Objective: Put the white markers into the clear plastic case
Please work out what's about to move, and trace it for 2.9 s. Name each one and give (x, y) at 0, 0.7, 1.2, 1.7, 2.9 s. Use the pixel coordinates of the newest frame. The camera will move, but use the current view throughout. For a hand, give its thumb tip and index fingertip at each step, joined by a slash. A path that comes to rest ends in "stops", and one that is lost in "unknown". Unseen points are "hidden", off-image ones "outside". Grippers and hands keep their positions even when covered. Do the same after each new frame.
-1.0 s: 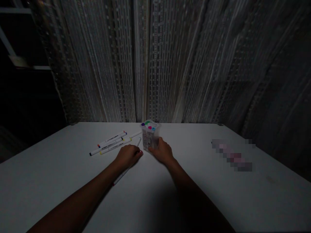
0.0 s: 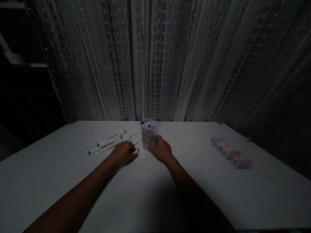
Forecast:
clear plastic marker case: (150, 135) (149, 134) (147, 137) (145, 138) (145, 138)
white marker with red caps: (132, 155) (124, 146) (124, 142) (135, 111) (140, 126)
left hand: (137, 154)/(134, 153) (130, 136)/(130, 133) (129, 130)/(130, 129) (135, 105)/(133, 106) (142, 123)/(140, 124)
right hand: (149, 146)/(156, 140) (149, 146)/(155, 140) (146, 147)/(153, 141) (145, 149)/(151, 142) (144, 150)/(150, 143)

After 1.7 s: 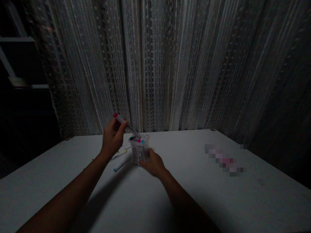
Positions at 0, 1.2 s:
white marker with red caps: (127, 127) (134, 139)
left hand: (128, 122)/(126, 122) (136, 136)/(135, 137)

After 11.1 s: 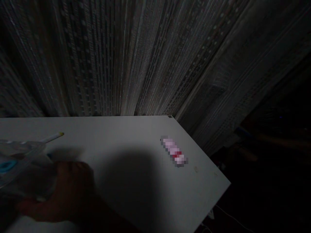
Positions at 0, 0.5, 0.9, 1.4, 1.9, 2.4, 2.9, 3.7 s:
clear plastic marker case: hidden (9, 179) (2, 172) (23, 167) (26, 164) (27, 164) (22, 172) outside
white marker with red caps: hidden hidden outside outside (0, 141) (2, 140) outside outside

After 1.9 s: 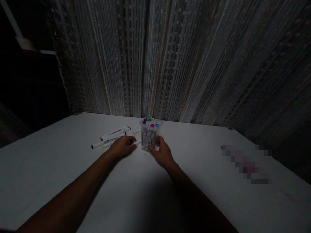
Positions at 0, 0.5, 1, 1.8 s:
clear plastic marker case: (150, 135) (150, 135) (150, 137) (145, 141)
white marker with red caps: (145, 122) (146, 122) (146, 123) (139, 128)
white marker with light blue caps: (135, 146) (135, 146) (135, 146) (121, 108)
left hand: (136, 145)/(136, 142) (137, 143)/(137, 142) (136, 139)/(137, 136) (126, 113)/(127, 117)
right hand: (149, 147)/(154, 138) (148, 148)/(154, 138) (150, 150)/(153, 141) (149, 158)/(151, 145)

